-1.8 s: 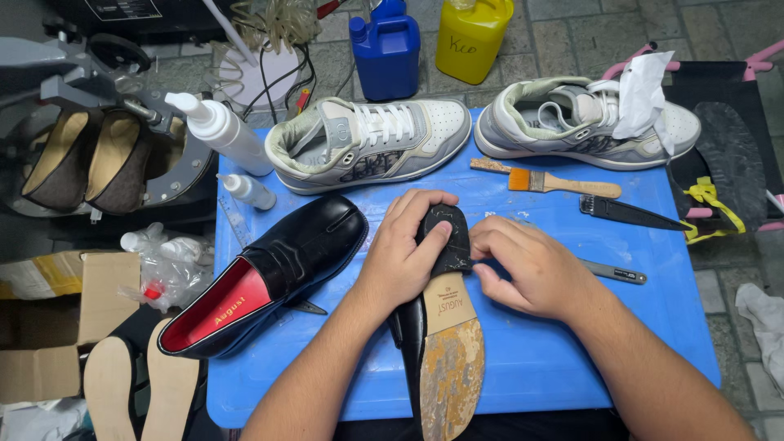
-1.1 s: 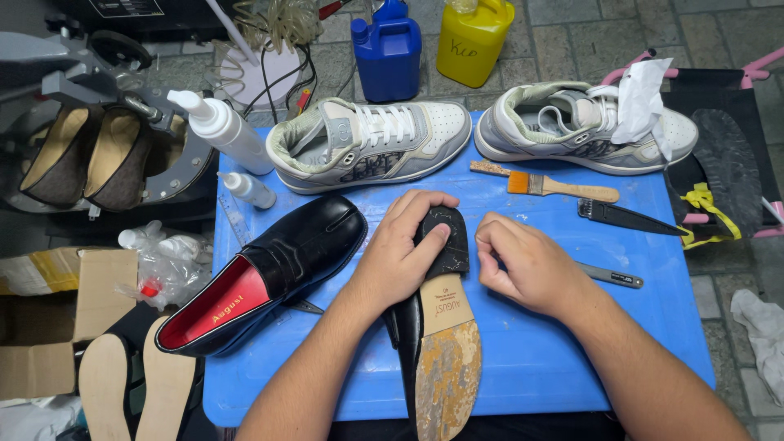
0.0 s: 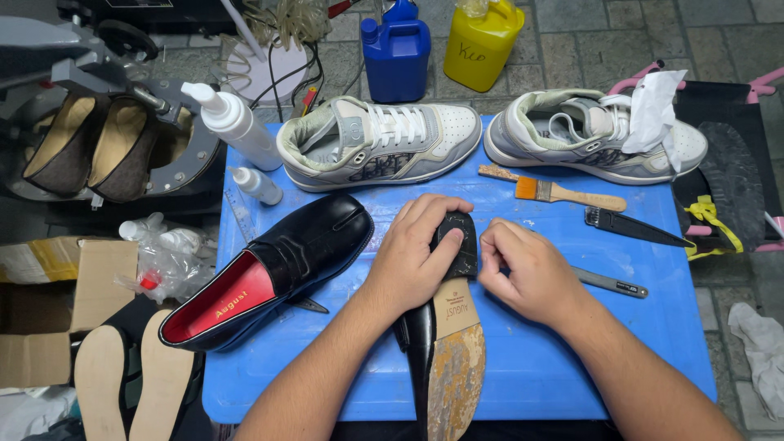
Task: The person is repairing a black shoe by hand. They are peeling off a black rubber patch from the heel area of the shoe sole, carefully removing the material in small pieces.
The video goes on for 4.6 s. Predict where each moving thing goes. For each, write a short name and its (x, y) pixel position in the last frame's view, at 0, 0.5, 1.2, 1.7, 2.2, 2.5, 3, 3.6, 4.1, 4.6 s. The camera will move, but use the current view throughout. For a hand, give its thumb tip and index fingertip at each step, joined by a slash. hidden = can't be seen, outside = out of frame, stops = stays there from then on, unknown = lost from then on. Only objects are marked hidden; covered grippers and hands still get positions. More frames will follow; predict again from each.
black loafer with worn tan sole: (451, 318) (451, 318) (449, 319) (445, 316) (465, 314) (489, 297) (483, 297) (471, 297) stops
left hand: (458, 235)/(465, 209) (458, 234)/(467, 208) (457, 237)/(465, 209) (438, 264)/(449, 247) (446, 256)/(438, 240) (466, 242)/(455, 235) (463, 253)/(450, 231) (445, 240)/(439, 229) (444, 236)/(439, 225) (440, 229)/(442, 216)
right hand: (485, 265)/(492, 253) (476, 274)/(479, 264) (474, 274)/(481, 261) (488, 254)/(491, 247) (437, 333)/(456, 219) (463, 325)/(482, 205) (452, 317)/(484, 199) (463, 268)/(456, 237) (449, 251)/(443, 239) (454, 238)/(454, 232)

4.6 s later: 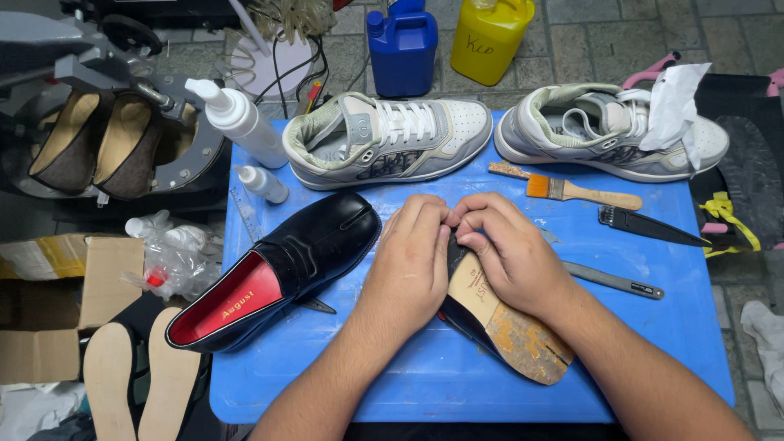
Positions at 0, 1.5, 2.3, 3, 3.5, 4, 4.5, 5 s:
left hand: (449, 229)/(451, 217) (459, 234)/(457, 218) (462, 238)/(456, 230) (458, 234)/(451, 225) (459, 232)/(454, 226) (450, 238)/(455, 206) (465, 241)/(460, 231) (460, 236)/(451, 233)
right hand: (463, 239)/(463, 233) (466, 236)/(470, 226) (473, 232)/(476, 224) (477, 228)/(480, 220) (463, 239)/(466, 226) (480, 219)/(482, 214) (464, 237)/(471, 233) (501, 233)/(490, 225)

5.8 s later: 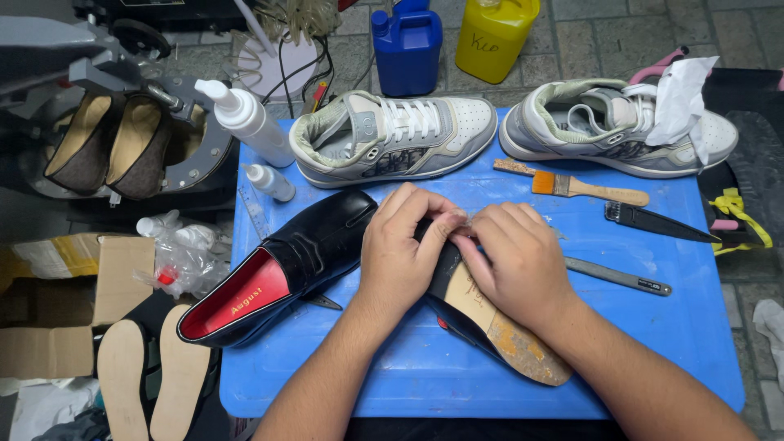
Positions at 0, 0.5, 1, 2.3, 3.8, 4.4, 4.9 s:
left hand: (458, 214)/(449, 217) (461, 228)/(453, 218) (460, 243)/(452, 237) (458, 246)/(448, 229) (450, 233)/(440, 216) stops
right hand: (460, 243)/(473, 235) (495, 215)/(494, 215) (482, 253)/(484, 248) (461, 253)/(467, 242) (472, 254)/(461, 238) (468, 258)/(463, 237) (466, 260)/(468, 242)

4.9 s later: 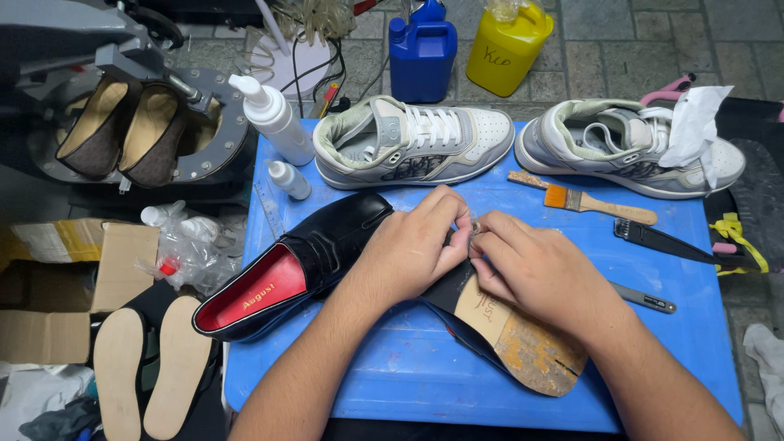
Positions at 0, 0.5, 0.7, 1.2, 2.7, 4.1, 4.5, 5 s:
black loafer with worn tan sole: (490, 315) (490, 316) (490, 316) (492, 314) (488, 317) (454, 322) (458, 321) (443, 313)
left hand: (466, 237)/(457, 220) (465, 237)/(458, 220) (464, 234)/(457, 218) (465, 236)/(458, 220) (478, 261)/(467, 246) (461, 217)/(451, 207) (491, 323)/(463, 185) (479, 300)/(495, 204)
right hand: (480, 267)/(484, 250) (479, 266)/(484, 249) (483, 264)/(486, 247) (478, 255)/(475, 238) (506, 225)/(500, 233) (485, 269)/(476, 254) (501, 265)/(496, 254) (509, 277)/(504, 262)

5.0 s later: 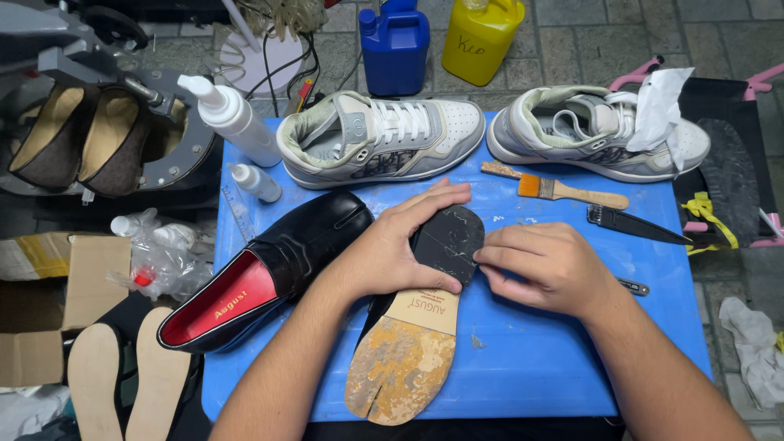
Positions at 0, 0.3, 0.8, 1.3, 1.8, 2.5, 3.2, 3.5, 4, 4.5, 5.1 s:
black loafer with worn tan sole: (421, 311) (423, 313) (432, 314) (432, 311) (433, 312) (433, 312) (438, 314) (438, 315) (439, 315) (437, 315) (443, 318)
left hand: (457, 297)/(470, 197) (460, 298)/(466, 186) (467, 297)/(470, 181) (469, 294)/(469, 189) (469, 294)/(469, 191) (470, 296)/(470, 192) (476, 296)/(474, 193) (477, 294)/(476, 193) (479, 295)/(472, 201) (476, 295)/(481, 208) (483, 287)/(480, 232)
right hand: (487, 271)/(481, 256) (484, 279)/(480, 260) (488, 266)/(491, 254) (489, 258)/(491, 247) (495, 269)/(479, 257) (490, 261)/(490, 243) (490, 258)/(493, 244) (484, 267)/(491, 251) (489, 264)/(496, 246) (479, 265)/(489, 245) (483, 259)/(496, 245)

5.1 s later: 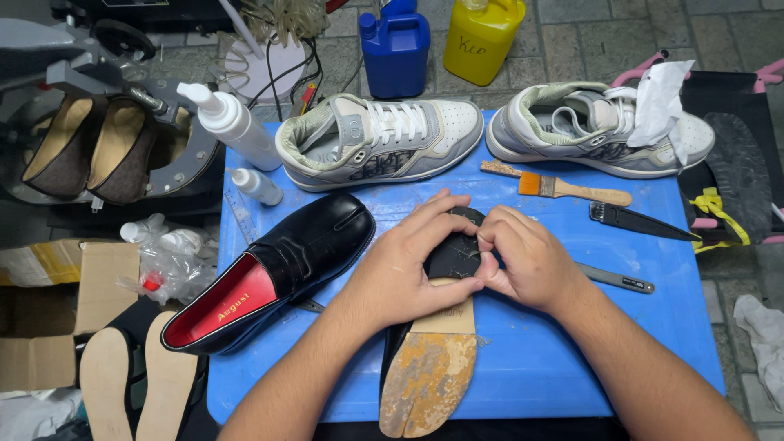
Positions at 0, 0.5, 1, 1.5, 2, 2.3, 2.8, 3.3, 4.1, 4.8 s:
black loafer with worn tan sole: (439, 318) (443, 321) (441, 319) (440, 316) (442, 316) (442, 316) (438, 317) (440, 315) (444, 315) (473, 304)
left hand: (477, 287)/(472, 233) (462, 274)/(463, 242) (463, 251)/(450, 243) (458, 248)/(450, 239) (450, 235)/(447, 210) (447, 244)/(449, 212) (435, 251)/(453, 220) (441, 256)/(439, 243) (445, 235)/(440, 224) (415, 226)/(419, 201)
right hand: (479, 259)/(490, 245) (477, 258)/(486, 248) (475, 250)/(479, 241) (464, 255)/(460, 238) (470, 241)/(471, 239) (472, 238)/(479, 235) (478, 236)/(482, 234) (477, 241)/(472, 229) (449, 293)/(436, 221) (460, 286)/(448, 206)

